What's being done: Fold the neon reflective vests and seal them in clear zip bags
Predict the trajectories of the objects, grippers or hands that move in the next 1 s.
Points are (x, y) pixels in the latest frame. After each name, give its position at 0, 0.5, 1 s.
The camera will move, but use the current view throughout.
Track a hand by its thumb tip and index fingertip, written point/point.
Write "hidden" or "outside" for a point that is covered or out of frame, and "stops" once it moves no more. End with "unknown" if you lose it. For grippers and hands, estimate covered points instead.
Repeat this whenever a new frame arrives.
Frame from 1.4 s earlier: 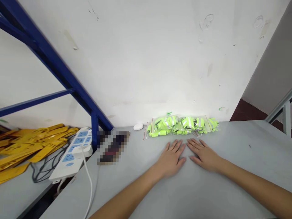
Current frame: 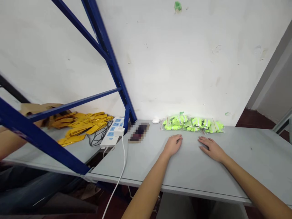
left hand: (181, 140)/(184, 139) (183, 143)/(186, 140) (192, 140)/(192, 135)
right hand: (201, 147)/(198, 140) (203, 145)/(200, 140) (198, 138)/(195, 136)

